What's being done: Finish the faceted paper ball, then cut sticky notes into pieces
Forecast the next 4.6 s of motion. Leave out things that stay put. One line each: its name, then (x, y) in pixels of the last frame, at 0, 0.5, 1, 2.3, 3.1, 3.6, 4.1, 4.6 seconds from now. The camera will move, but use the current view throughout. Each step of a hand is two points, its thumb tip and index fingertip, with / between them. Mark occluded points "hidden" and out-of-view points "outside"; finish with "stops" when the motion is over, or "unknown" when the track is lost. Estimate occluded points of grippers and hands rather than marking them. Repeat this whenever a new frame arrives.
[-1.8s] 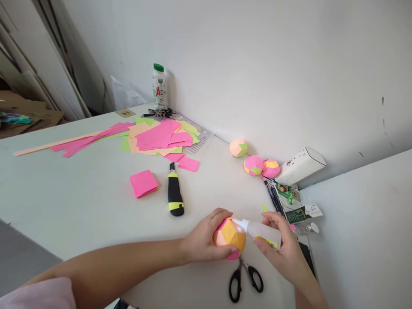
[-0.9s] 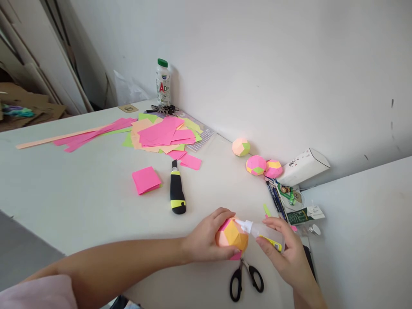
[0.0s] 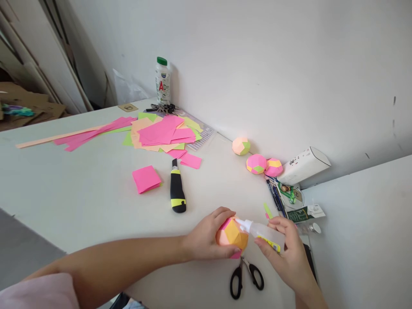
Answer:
small glue bottle with yellow label: (265, 235) (269, 238) (271, 238) (272, 238) (273, 234) stops
left hand: (238, 252)/(239, 217) (239, 261)/(241, 219) (240, 266)/(243, 222) (240, 266)/(243, 221) (241, 252)/(241, 214) stops
right hand: (260, 236)/(269, 222) (260, 240)/(266, 225) (264, 236)/(268, 228) (265, 236)/(269, 230) stops

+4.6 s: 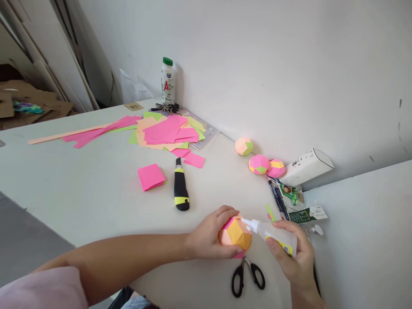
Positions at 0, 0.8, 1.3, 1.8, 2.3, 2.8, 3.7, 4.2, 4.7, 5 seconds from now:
pink, peach and orange faceted paper ball: (235, 236) (235, 236) (235, 235) (237, 240) (240, 243) (238, 243) (237, 245) (234, 233) stops
small glue bottle with yellow label: (276, 236) (271, 241) (268, 244) (295, 222) (276, 229) stops
left hand: (241, 254)/(242, 215) (241, 254)/(241, 215) (242, 257)/(242, 214) (241, 268)/(245, 218) (237, 267)/(245, 233) (234, 265)/(241, 235) (233, 267)/(241, 237) (231, 249)/(238, 225) stops
right hand: (268, 236)/(273, 227) (265, 242)/(270, 232) (262, 243)/(268, 236) (291, 228)/(286, 217) (262, 227)/(265, 220) (261, 229)/(268, 220) (260, 230)/(268, 219) (261, 233)/(269, 221) (247, 266)/(240, 267) (249, 254)/(241, 255)

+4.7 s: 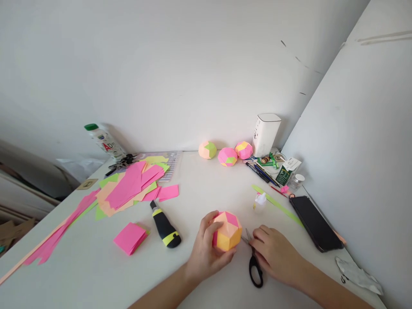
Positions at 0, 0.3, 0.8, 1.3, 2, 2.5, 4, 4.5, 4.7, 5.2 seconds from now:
pink, peach and orange faceted paper ball: (226, 232) (226, 231) (227, 233) (227, 233) (228, 234) (236, 249) (238, 252) (236, 248) stops
black-handled scissors: (254, 257) (254, 257) (254, 257) (254, 260) (278, 229) (275, 245) (268, 247) (269, 245) (268, 247) (270, 240)
left hand: (231, 246)/(224, 225) (232, 246)/(224, 224) (231, 247)/(224, 224) (229, 245)/(224, 224) (232, 251)/(226, 226) (242, 271)/(239, 244) (243, 278)/(243, 244) (244, 278)/(236, 232) (244, 278)/(233, 229) (242, 274)/(234, 228)
right hand: (257, 248)/(252, 252) (253, 236)/(249, 242) (252, 236)/(248, 241) (262, 260)/(246, 244) (265, 230)/(259, 229) (261, 242)/(260, 249) (259, 237)/(258, 247) (260, 241)/(258, 248) (259, 245)/(255, 249) (261, 237)/(255, 238)

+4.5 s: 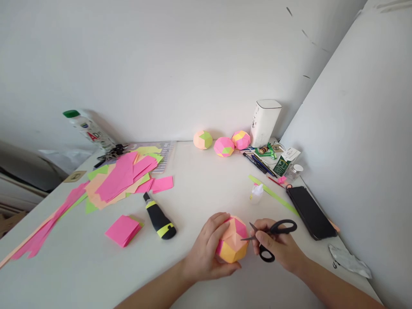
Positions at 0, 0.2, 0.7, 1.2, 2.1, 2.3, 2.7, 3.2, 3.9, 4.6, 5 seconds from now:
black-handled scissors: (266, 237) (265, 239) (267, 231) (278, 259) (277, 274) (276, 258) (274, 271) (272, 278) (268, 277) (263, 273) (263, 273)
left hand: (239, 268)/(232, 224) (240, 268)/(229, 221) (238, 264)/(230, 220) (237, 266)/(236, 229) (238, 266)/(238, 239) (239, 268)/(239, 242) (239, 268)/(239, 241) (238, 265)/(238, 239) (236, 259)/(234, 229) (238, 266)/(235, 228) (238, 269)/(234, 226)
right hand: (257, 233)/(255, 239) (255, 236)/(251, 240) (257, 228)/(252, 229) (259, 258)/(252, 260) (262, 268)/(252, 270) (258, 260)/(252, 263) (258, 268)/(248, 267) (261, 276)/(246, 268) (254, 262)/(241, 261) (252, 267)/(239, 259) (254, 269)/(239, 260)

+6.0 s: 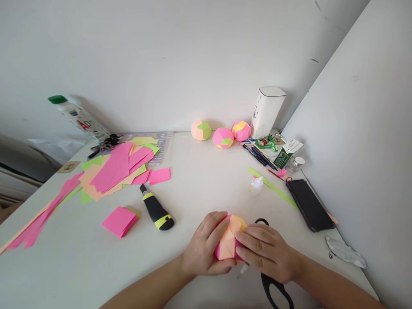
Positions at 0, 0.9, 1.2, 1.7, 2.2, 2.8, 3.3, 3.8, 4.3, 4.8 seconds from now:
pink, peach and orange faceted paper ball: (230, 238) (229, 234) (231, 235) (232, 239) (233, 239) (233, 239) (230, 235) (223, 227) (227, 235) (232, 242)
black-handled scissors: (264, 268) (273, 262) (272, 263) (264, 233) (263, 235) (263, 231) (263, 225) (255, 220) (257, 224) (265, 220)
left hand: (235, 265)/(233, 220) (234, 264)/(233, 232) (233, 267)/(235, 233) (238, 271)/(234, 236) (238, 273)/(234, 238) (238, 270)/(234, 241) (234, 256)/(234, 239) (210, 235)/(221, 234) (210, 230)/(222, 238) (218, 242)/(229, 243)
right hand: (250, 260)/(237, 252) (259, 254)/(243, 247) (256, 257)/(242, 250) (258, 233)/(252, 233) (253, 232)/(250, 238) (255, 228)/(251, 232) (257, 223)/(252, 225) (264, 211)/(250, 208) (260, 217)/(248, 211) (238, 265)/(234, 219)

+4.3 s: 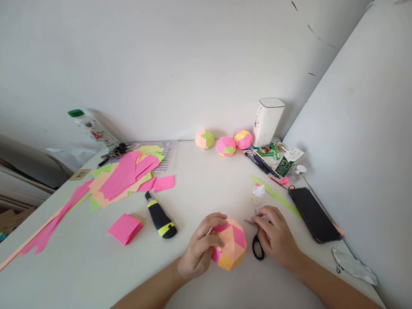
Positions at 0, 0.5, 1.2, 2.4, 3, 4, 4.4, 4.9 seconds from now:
pink, peach and orange faceted paper ball: (229, 245) (234, 252) (234, 250) (231, 248) (231, 246) (225, 231) (234, 230) (229, 214)
black-handled scissors: (259, 233) (267, 229) stops
left hand: (211, 239)/(224, 247) (219, 251)/(231, 253) (228, 257)/(234, 247) (231, 255)/(236, 226) (225, 251)/(232, 218) (208, 209)/(236, 220) (215, 214)/(240, 224) (209, 214)/(218, 203)
right hand: (263, 226)/(250, 220) (240, 276)/(236, 228) (241, 270)/(236, 228) (248, 261)/(240, 222) (246, 262)/(238, 222) (254, 230)/(242, 221) (253, 240)/(243, 211) (250, 232)/(243, 210)

